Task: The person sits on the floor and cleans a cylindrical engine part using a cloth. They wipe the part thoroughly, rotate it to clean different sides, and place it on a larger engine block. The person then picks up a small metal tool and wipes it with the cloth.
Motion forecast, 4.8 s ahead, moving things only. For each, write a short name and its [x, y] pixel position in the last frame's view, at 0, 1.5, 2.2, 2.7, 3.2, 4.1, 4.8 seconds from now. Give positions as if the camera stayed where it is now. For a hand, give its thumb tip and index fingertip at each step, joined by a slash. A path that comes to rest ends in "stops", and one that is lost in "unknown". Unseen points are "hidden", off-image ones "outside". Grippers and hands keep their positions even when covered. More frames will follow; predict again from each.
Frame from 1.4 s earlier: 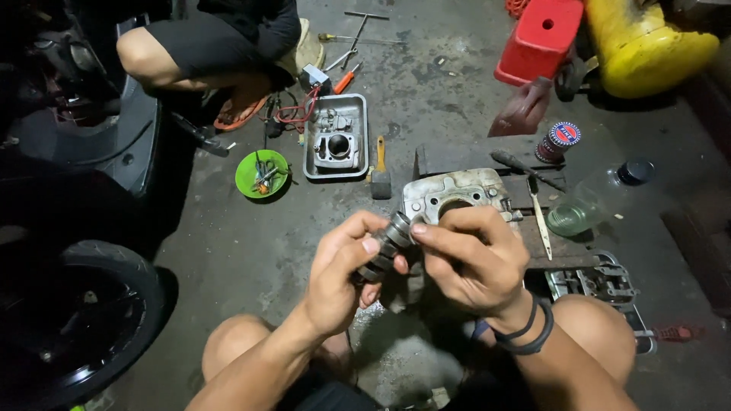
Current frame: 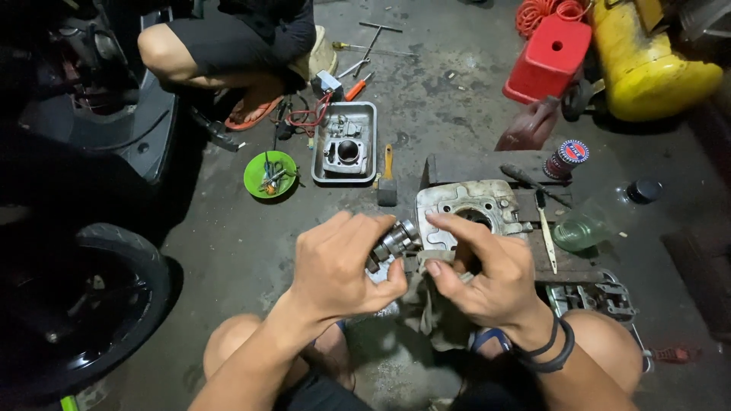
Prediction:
steel camshaft: [389, 244] [397, 261] [394, 251] [394, 250] [396, 250] [395, 253] [386, 246]
grey cloth rag: [434, 306] [451, 323] [452, 320] [453, 316] [448, 315] stops
left hand: [401, 259]/[397, 222] [404, 272]/[399, 243] [399, 265]/[396, 236] [398, 264]/[395, 235] [399, 264]/[398, 234] [399, 265]/[397, 236] [393, 260]/[387, 223]
right hand: [428, 263]/[430, 224] [457, 282]/[432, 270] [459, 259]/[444, 266] [453, 263]/[433, 262] [434, 256]/[416, 230] [429, 255]/[415, 230] [438, 249]/[436, 268]

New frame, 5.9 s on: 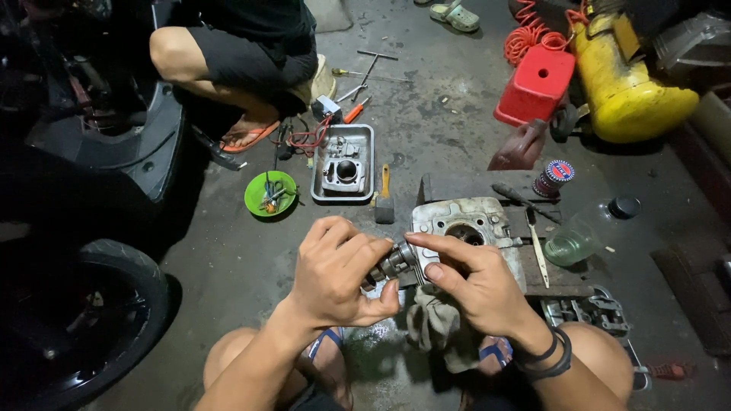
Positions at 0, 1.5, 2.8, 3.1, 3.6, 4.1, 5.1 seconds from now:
steel camshaft: [389, 264] [388, 262] [394, 261] [396, 262] [378, 256] [369, 254] [381, 282]
grey cloth rag: [440, 326] [437, 343] [434, 327] [431, 327] [430, 319] [418, 300] [426, 325]
left hand: [396, 278]/[393, 243] [387, 288]/[383, 248] [396, 282]/[393, 249] [396, 283]/[393, 251] [386, 275]/[380, 241] [374, 274]/[375, 224] [394, 305]/[400, 270]
right hand: [427, 268]/[410, 239] [442, 301]/[415, 252] [437, 285]/[426, 247] [428, 290]/[422, 251] [436, 285]/[430, 264] [440, 265]/[435, 256] [433, 292]/[428, 277]

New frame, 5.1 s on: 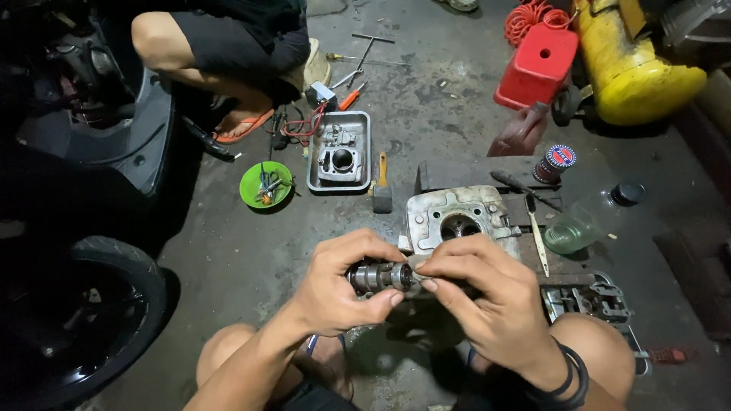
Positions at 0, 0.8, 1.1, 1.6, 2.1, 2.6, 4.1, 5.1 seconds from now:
left hand: [392, 299]/[398, 263] [402, 291]/[401, 256] [403, 286]/[400, 252] [400, 292]/[400, 254] [410, 293]/[408, 256] [409, 289]/[406, 253] [405, 287]/[403, 254] [404, 296]/[411, 264]

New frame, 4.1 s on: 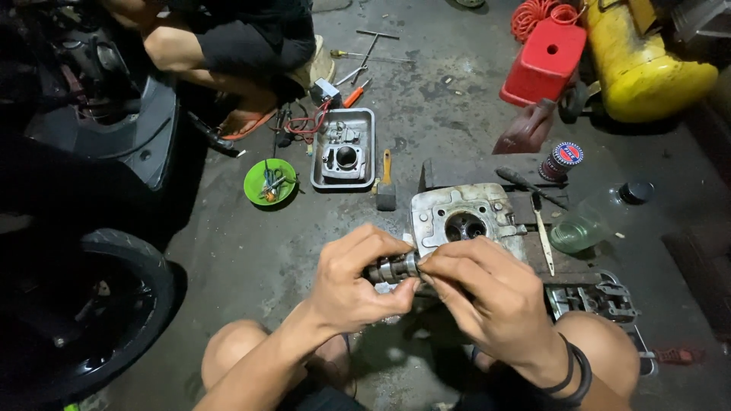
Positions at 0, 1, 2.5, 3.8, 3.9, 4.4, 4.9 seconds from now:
steel camshaft: [391, 269] [394, 275] [377, 254] [386, 258] [395, 270] [389, 255] [398, 268]
left hand: [409, 284]/[407, 251] [408, 293]/[415, 261] [364, 230]/[379, 216] [398, 280]/[390, 237] [404, 290]/[397, 245] [388, 275]/[393, 244] [402, 292]/[412, 256]
right hand: [432, 279]/[429, 265] [440, 284]/[434, 271] [450, 280]/[424, 291] [419, 273]/[420, 260] [424, 269]/[421, 252] [461, 270]/[462, 259] [434, 291]/[428, 277]

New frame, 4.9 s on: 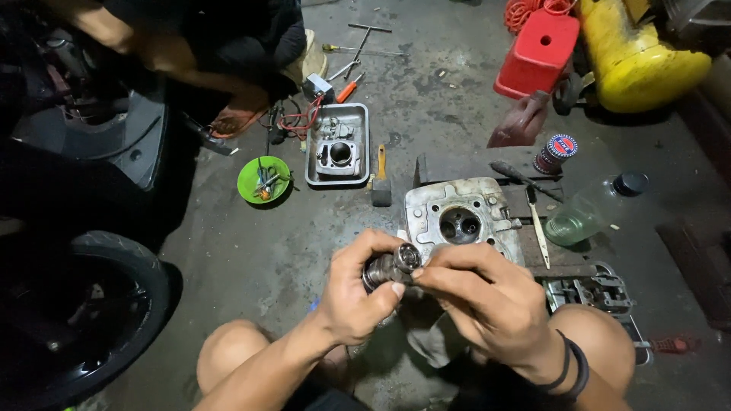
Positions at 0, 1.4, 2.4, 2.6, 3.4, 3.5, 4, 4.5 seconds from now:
steel camshaft: [392, 266] [374, 249] [393, 250] [413, 259] [449, 220] [451, 220] [446, 220] [448, 212]
grey cloth rag: [432, 331] [442, 328] [441, 329] [448, 332] [440, 305] stops
left hand: [396, 290]/[405, 253] [387, 265]/[367, 216] [403, 263]/[395, 201] [414, 278]/[408, 214] [413, 248]/[412, 204] [411, 256]/[413, 211] [424, 253]/[423, 201] [407, 226]/[409, 190]
right hand: [428, 289]/[422, 275] [453, 244]/[445, 261] [418, 266]/[421, 213] [413, 281]/[415, 244] [471, 234]/[477, 206] [471, 235]/[479, 207] [468, 233]/[472, 205] [465, 226]/[471, 200]

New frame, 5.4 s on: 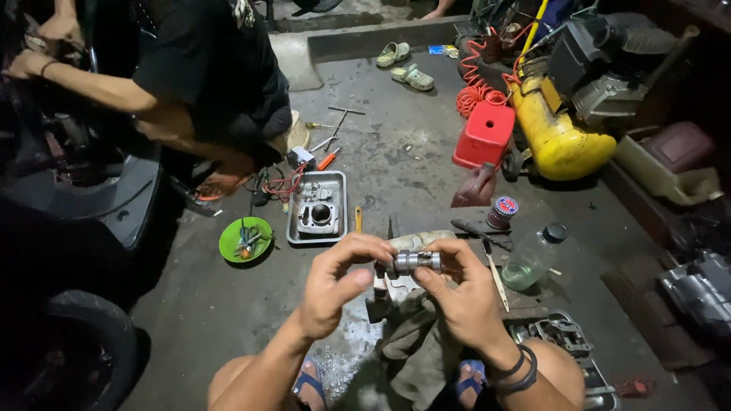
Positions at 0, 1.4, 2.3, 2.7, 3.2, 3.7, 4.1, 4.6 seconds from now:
steel camshaft: [411, 263] [413, 254] [413, 254] [413, 255] [411, 255] [412, 256] [428, 242] [482, 221]
grey cloth rag: [418, 348] [423, 346] [422, 348] [423, 347] [422, 344] [422, 344] [422, 345] [451, 322]
left hand: [372, 279]/[389, 251] [394, 272]/[400, 246] [399, 273]/[400, 249] [396, 269]/[399, 247] [388, 263]/[395, 247] [397, 275]/[400, 252] [390, 269]/[385, 228] [460, 360]/[438, 288]
right hand: [419, 275]/[426, 251] [429, 268]/[431, 247] [430, 268]/[432, 247] [429, 268]/[432, 248] [427, 268]/[430, 247] [427, 267]/[428, 249] [444, 257]/[447, 234] [508, 241]/[499, 229]

